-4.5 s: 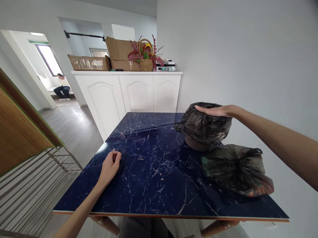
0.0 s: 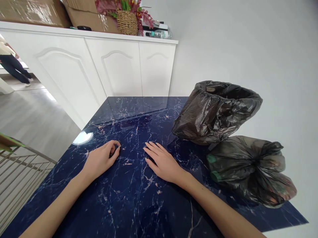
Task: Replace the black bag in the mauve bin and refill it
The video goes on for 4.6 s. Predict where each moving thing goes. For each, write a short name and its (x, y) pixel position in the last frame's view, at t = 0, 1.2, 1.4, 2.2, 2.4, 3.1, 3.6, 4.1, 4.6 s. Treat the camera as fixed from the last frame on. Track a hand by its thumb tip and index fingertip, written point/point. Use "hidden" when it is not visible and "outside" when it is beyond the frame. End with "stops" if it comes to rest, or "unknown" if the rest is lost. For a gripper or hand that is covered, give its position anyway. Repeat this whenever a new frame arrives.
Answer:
black plastic bag: (251, 169) (251, 169) (251, 169) (251, 169) (246, 168) (202, 190) (136, 168) (136, 162) (135, 158)
orange soda can: hidden hidden hidden hidden hidden hidden (144, 189) (147, 164) (147, 164)
orange soda can: hidden hidden hidden hidden hidden hidden (164, 147) (153, 134) (153, 134)
left hand: (119, 149)/(118, 147) (120, 149)/(118, 148) (120, 149)/(119, 147) (119, 149)/(119, 147) (119, 149)/(119, 147) (119, 150)/(119, 149) (118, 145)/(120, 144) (126, 153)/(127, 152) (119, 146)/(119, 149)
right hand: (146, 160)/(142, 148) (146, 160)/(143, 149) (147, 160)/(143, 149) (262, 163)/(253, 151) (266, 167)/(256, 155) (212, 182)/(206, 175) (138, 159)/(132, 154) (143, 155)/(141, 151) (147, 159)/(147, 154)

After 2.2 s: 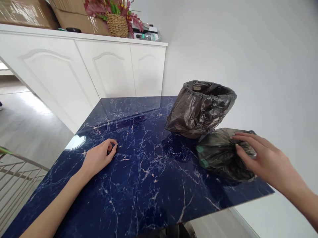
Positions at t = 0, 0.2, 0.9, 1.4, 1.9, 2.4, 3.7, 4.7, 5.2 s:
black plastic bag: (226, 155) (229, 155) (190, 177) (130, 163) (129, 156) (130, 152) (131, 146) (127, 159) (128, 159)
orange soda can: hidden hidden hidden (140, 178) (142, 157) stops
orange soda can: hidden hidden hidden (157, 141) (147, 132) stops
left hand: (116, 146)/(115, 145) (116, 147)/(116, 146) (116, 148)/(116, 147) (115, 142)/(117, 142) (123, 149)/(124, 148) (116, 143)/(116, 145) (117, 146)/(118, 146) (89, 172)/(89, 163) (99, 159)/(91, 158)
right hand: (237, 147)/(231, 139) (243, 152)/(236, 143) (199, 166)/(194, 161) (135, 152)/(129, 149) (140, 149)/(137, 145) (143, 152)/(143, 148) (155, 144)/(154, 145) (157, 159)/(156, 163) (158, 156)/(157, 160)

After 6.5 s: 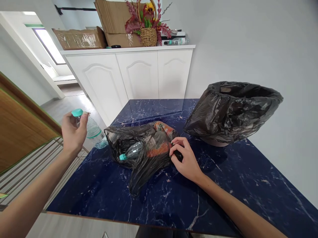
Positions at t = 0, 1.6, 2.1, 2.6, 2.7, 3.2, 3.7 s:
black plastic bag: (142, 153) (142, 154) (142, 154) (144, 153) (145, 153) (149, 155) (148, 157)
clear bottle with teal cap: (135, 150) (71, 146) (76, 143) stops
left hand: (87, 115)/(78, 112) (58, 138)/(53, 131) (66, 141)/(27, 133) (133, 159)/(136, 155) (137, 158)/(140, 152) (144, 160)/(141, 154) (150, 158)/(144, 150)

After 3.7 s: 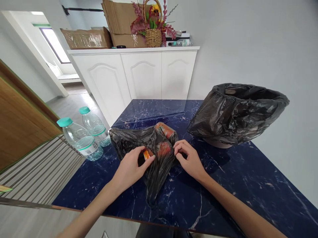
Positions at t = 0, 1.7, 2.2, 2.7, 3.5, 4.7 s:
black plastic bag: (152, 155) (148, 153) (154, 154) (154, 143) (156, 146) (153, 144)
orange soda can: (157, 151) (79, 166) stops
orange soda can: (166, 131) (166, 131) (166, 131) (171, 122) hidden (119, 128)
right hand: (177, 153)/(176, 157) (181, 149)/(181, 143) (173, 152)/(172, 144) (176, 147)/(177, 148) (189, 140)/(188, 140) (188, 141)/(187, 141)

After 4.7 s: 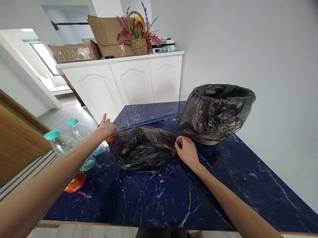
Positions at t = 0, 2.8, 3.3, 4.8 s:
black plastic bag: (144, 149) (193, 195) (183, 195) (174, 188)
left hand: (120, 135)/(118, 132) (154, 206)/(165, 197) (125, 174)/(131, 171) (132, 224)/(155, 219)
right hand: (177, 143)/(177, 143) (206, 153)/(208, 150) (214, 166)/(218, 156) (202, 199)/(193, 171)

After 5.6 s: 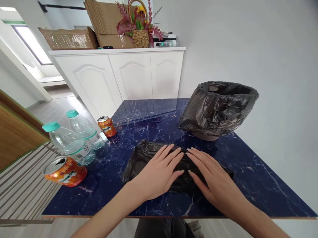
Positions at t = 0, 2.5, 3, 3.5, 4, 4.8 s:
black plastic bag: (176, 169) (192, 170) (198, 174) (201, 186) (202, 183) (204, 176)
left hand: (183, 173)/(185, 156) (199, 181)/(210, 162) (211, 188)/(224, 174) (200, 171)/(206, 160) (190, 171)/(196, 165) (186, 174)/(193, 160)
right hand: (192, 173)/(185, 153) (213, 195)/(203, 187) (198, 184)/(191, 182) (199, 187)/(195, 180) (207, 214)/(187, 191) (195, 184)/(193, 162)

